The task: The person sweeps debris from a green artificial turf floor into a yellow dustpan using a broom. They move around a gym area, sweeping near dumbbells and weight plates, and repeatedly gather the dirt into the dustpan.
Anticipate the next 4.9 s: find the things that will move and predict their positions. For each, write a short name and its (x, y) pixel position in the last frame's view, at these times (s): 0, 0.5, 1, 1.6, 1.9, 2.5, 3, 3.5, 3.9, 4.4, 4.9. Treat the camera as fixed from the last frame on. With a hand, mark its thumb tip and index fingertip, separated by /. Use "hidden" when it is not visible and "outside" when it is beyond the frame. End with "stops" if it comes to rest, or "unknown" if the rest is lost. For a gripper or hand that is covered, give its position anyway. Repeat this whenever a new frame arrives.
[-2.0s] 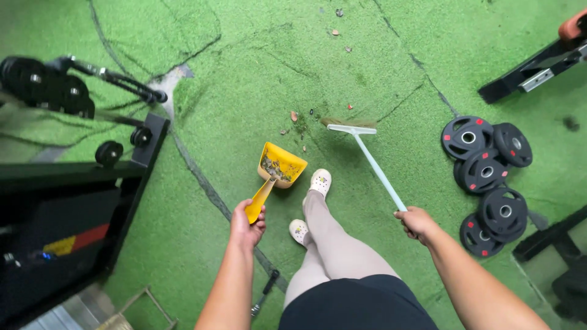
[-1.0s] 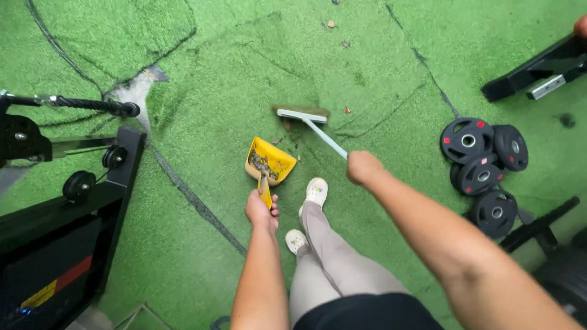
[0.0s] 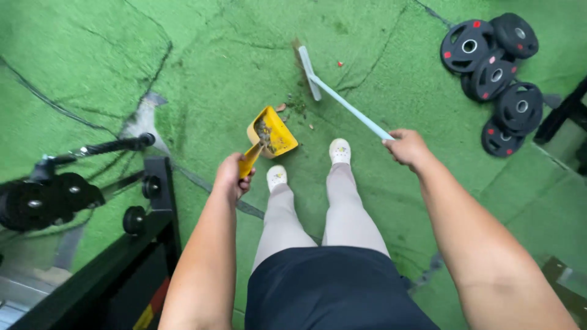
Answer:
yellow dustpan: (271, 135) (250, 121) (250, 111) (252, 104) (251, 104) (258, 104) (258, 105) stops
broom with pale blue handle: (334, 94) (367, 102) (318, 114) (301, 104) (322, 104) (325, 90) (299, 102) (292, 104) (280, 107) (288, 91) (355, 141)
left hand: (242, 156)/(249, 162) (240, 128)/(243, 136) (233, 137)/(235, 136) (247, 126)/(246, 125) (249, 128)/(247, 126) (250, 126)/(250, 125) (241, 127)/(243, 127) (240, 128)/(241, 127) (245, 131)/(245, 129) stops
right hand: (384, 142)/(385, 138) (398, 149)/(402, 145) (360, 167)/(363, 161) (337, 154)/(338, 146) (373, 160)/(375, 146) (372, 148)/(372, 134) (352, 159)/(355, 145) (340, 160)/(342, 148) (323, 153)/(326, 143) (326, 146)/(330, 134) (371, 194)/(377, 186)

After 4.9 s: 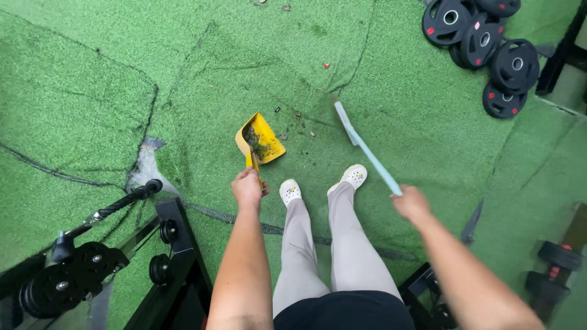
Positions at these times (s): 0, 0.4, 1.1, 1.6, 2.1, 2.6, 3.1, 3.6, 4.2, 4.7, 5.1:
yellow dustpan: (258, 142) (260, 143) (258, 140) (261, 138) (259, 142) (253, 141) (245, 136) (247, 137) (255, 138) stops
broom with pale blue handle: (363, 147) (311, 150) (307, 136) (320, 106) (308, 131) (288, 136) (268, 105) (284, 121) (332, 147) (292, 141) (283, 138)
right hand: (393, 197)/(396, 186) (363, 209)/(365, 195) (370, 198)/(370, 184) (385, 173)/(387, 163) (372, 180)/(371, 168) (357, 186)/(357, 172) (315, 160)/(316, 144) (321, 189)/(324, 172) (339, 207)/(344, 204) (340, 221)/(342, 208) (315, 200)/(320, 188)

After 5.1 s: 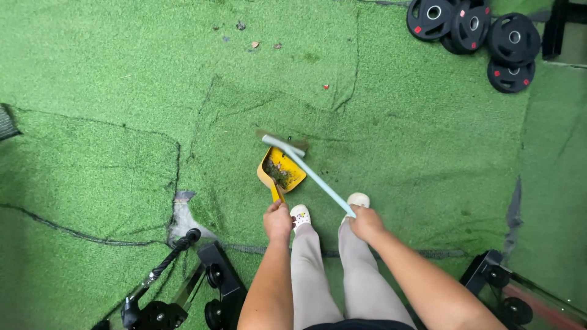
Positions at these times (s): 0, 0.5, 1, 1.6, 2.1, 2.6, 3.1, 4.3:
broom with pale blue handle: (305, 167) (309, 137) (301, 135) (302, 138) (311, 136) (320, 147) (316, 151) (304, 159)
left hand: (284, 204)/(281, 200) (274, 207)/(274, 205) (280, 208)/(282, 210) (273, 198)/(272, 198) (278, 184)/(276, 191) (282, 204)/(279, 198) (280, 205)/(278, 199) (276, 205)/(275, 200)
right hand: (349, 218)/(351, 206) (379, 187)/(383, 181) (370, 171)/(363, 156) (372, 162)/(372, 158) (375, 164)/(378, 165) (384, 191)/(380, 178) (375, 197)/(374, 182) (363, 179)/(355, 172)

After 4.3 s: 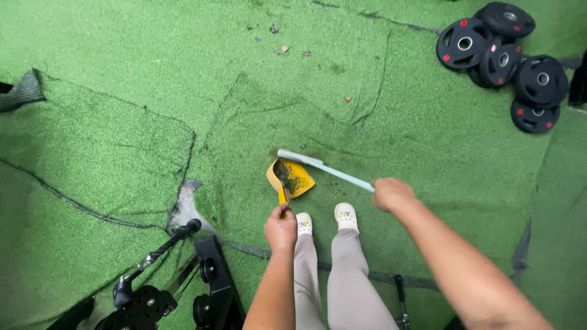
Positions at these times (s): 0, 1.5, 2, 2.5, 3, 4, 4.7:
broom with pale blue handle: (321, 167) (318, 161) (325, 120) (321, 156) (324, 161) (311, 132) (330, 156)
left hand: (287, 209)/(286, 204) (288, 205)/(287, 200) (287, 205)/(286, 201) (288, 207)/(287, 202) (291, 206)/(289, 203) (291, 203)/(289, 198) (298, 201)/(296, 195)
right hand: (379, 197)/(372, 188) (399, 206)/(397, 189) (405, 169)/(406, 166) (378, 191)/(376, 182) (372, 210)/(372, 197) (376, 158)/(374, 146) (391, 191)/(387, 178)

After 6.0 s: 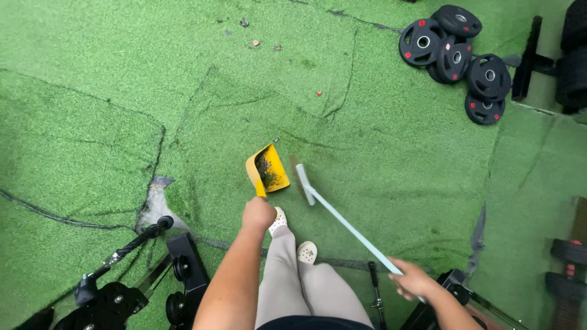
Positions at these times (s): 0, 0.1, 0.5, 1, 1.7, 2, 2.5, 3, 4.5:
broom with pale blue handle: (332, 210) (349, 214) (315, 196) (373, 210) (343, 190) (370, 200) (323, 191) (303, 197) (306, 191)
left hand: (267, 209)/(267, 203) (270, 208)/(269, 201) (277, 199)/(270, 193) (250, 210)/(254, 199) (239, 216)/(243, 199) (249, 220)/(254, 207) (259, 212)/(264, 199) (251, 210)/(255, 200) (259, 203)/(260, 195)
right hand: (391, 277)/(389, 258) (400, 286)/(399, 268) (324, 247)/(328, 245) (404, 266)/(406, 253) (394, 256)/(391, 239) (379, 246)/(379, 244) (373, 263)/(372, 241) (332, 258)/(335, 240) (346, 258)/(347, 241)

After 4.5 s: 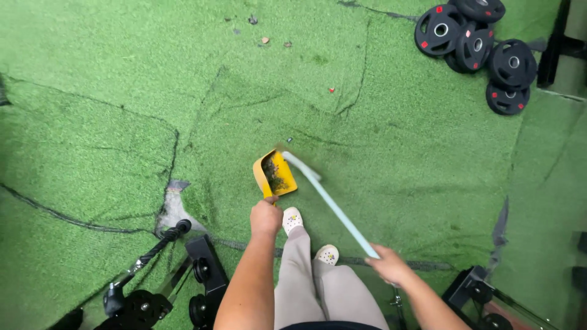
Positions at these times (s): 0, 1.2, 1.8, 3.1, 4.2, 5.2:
yellow dustpan: (274, 175) (266, 184) (251, 141) (235, 99) (236, 99) (240, 101)
broom with pale blue handle: (322, 192) (316, 191) (386, 190) (282, 143) (314, 134) (255, 131)
left hand: (276, 206)/(276, 197) (248, 219)/(251, 205) (238, 166)/(243, 157) (231, 135)/(238, 132) (224, 129)/(233, 126) (223, 131)/(231, 128)
right hand: (366, 259)/(366, 241) (369, 252)/(370, 231) (415, 233)/(414, 231) (272, 198)/(277, 190) (322, 220)/(333, 202) (283, 207)/(286, 192)

